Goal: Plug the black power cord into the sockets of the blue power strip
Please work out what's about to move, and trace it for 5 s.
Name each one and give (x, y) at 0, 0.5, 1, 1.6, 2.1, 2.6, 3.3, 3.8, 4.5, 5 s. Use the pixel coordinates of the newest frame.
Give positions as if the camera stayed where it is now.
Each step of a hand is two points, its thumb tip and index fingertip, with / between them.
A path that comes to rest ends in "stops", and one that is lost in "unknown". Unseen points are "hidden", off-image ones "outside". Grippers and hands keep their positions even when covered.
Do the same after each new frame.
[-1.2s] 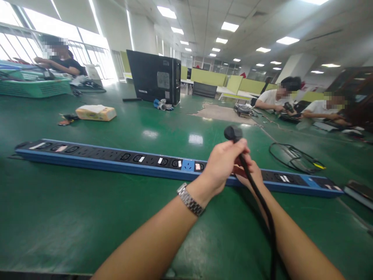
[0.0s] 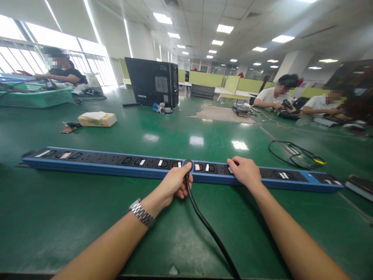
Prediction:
black power cord with plug: (187, 165) (165, 139) (148, 159) (150, 162) (149, 134) (189, 165) (188, 165) (224, 168) (226, 166) (228, 168)
left hand: (193, 163)/(193, 181) (156, 134)/(159, 154) (146, 155)/(135, 169) (152, 158)/(144, 175) (152, 135)/(149, 154) (190, 160)/(188, 178) (192, 162)/(192, 180) (226, 162)/(228, 179) (228, 161)/(230, 177) (229, 158)/(230, 174)
right hand: (229, 160)/(231, 167) (229, 160)/(231, 166) (229, 160)/(231, 168) (229, 160)/(231, 168) (229, 160)/(231, 167) (229, 160)/(231, 167) (231, 158)/(231, 164) stops

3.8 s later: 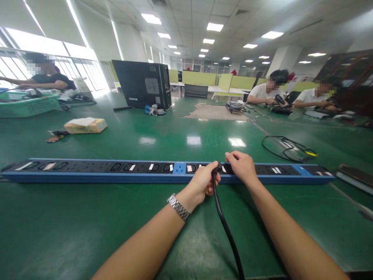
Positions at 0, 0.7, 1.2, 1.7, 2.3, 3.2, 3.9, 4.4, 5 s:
black power cord with plug: (216, 168) (218, 166) (220, 168) (222, 167) (214, 167) (221, 166) (218, 167) (230, 150) (261, 169)
left hand: (218, 162)/(220, 179) (219, 160)/(222, 177) (220, 158)/(222, 173) (220, 157)/(222, 174) (206, 151)/(209, 172) (214, 181)/(219, 162) (215, 182)/(216, 167) (215, 183)/(214, 166) (214, 182)/(213, 166)
right hand: (227, 154)/(227, 161) (226, 155)/(226, 162) (226, 155)/(225, 162) (223, 158)/(219, 161) (215, 159)/(213, 161) (221, 160)/(217, 159) (219, 164)/(215, 163) (233, 155)/(231, 145) (266, 170)/(259, 163)

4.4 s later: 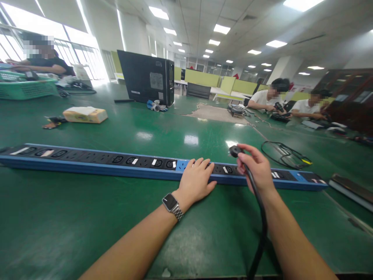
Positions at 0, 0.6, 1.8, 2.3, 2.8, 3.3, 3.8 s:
black power cord with plug: (235, 151) (261, 173) (298, 173) (292, 173) (293, 170) (295, 175) (291, 175)
right hand: (238, 156)/(235, 147) (266, 174)/(259, 166) (296, 175)/(293, 172) (290, 172)/(289, 170) (287, 166)/(287, 168) (290, 173)/(290, 171) (290, 171)/(289, 172)

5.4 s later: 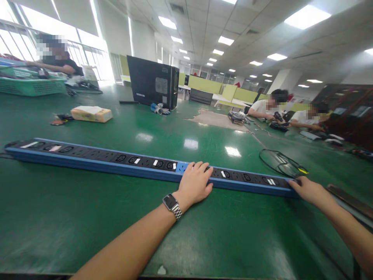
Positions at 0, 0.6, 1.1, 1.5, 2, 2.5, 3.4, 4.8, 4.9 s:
black power cord with plug: (296, 183) (300, 178) (285, 181) (284, 181) (283, 181) (273, 171) (253, 177) (217, 172) (216, 172)
right hand: (289, 180)/(295, 183) (295, 170)/(305, 180) (280, 176)/(287, 182) unknown

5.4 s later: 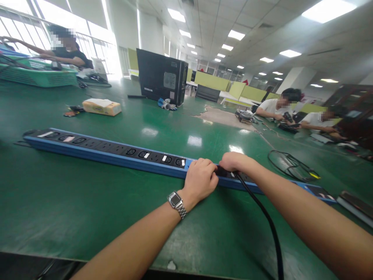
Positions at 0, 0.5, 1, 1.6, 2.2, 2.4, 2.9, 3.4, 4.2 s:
black power cord with plug: (223, 171) (222, 172) (227, 170) (197, 142) (192, 164) (192, 164) (172, 137) (154, 153) (154, 156)
left hand: (215, 174)/(217, 172) (229, 187)/(224, 195) (235, 174)/(235, 183) (203, 144)/(205, 155) (197, 160)/(193, 175) (198, 162)/(195, 177) (165, 132)/(169, 146) (153, 150)/(145, 164) (157, 154)/(153, 170)

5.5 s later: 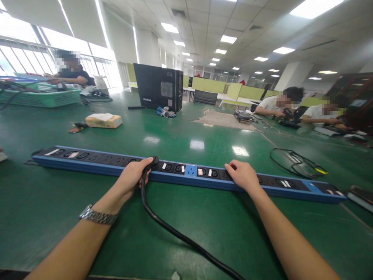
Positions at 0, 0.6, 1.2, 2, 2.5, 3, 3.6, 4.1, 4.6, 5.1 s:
black power cord with plug: (154, 162) (157, 164) (156, 155) (192, 169) (192, 169) (192, 168) (192, 162) (204, 171) (221, 162) (231, 172)
left hand: (154, 158)/(147, 174) (156, 161)/(147, 177) (157, 155)/(154, 171) (194, 165)/(195, 182) (194, 167)/(196, 182) (195, 171)/(196, 181) (197, 175)/(197, 175) (214, 196)/(213, 187) (210, 197)/(211, 196) (203, 189)/(203, 193)
right hand: (227, 165)/(229, 171) (227, 165)/(229, 171) (226, 165)/(229, 171) (227, 165)/(229, 171) (228, 163)/(230, 170) (230, 161)/(230, 168) (230, 162)/(230, 168) (208, 177)/(203, 165) (226, 174)/(221, 159) (235, 175)/(233, 168)

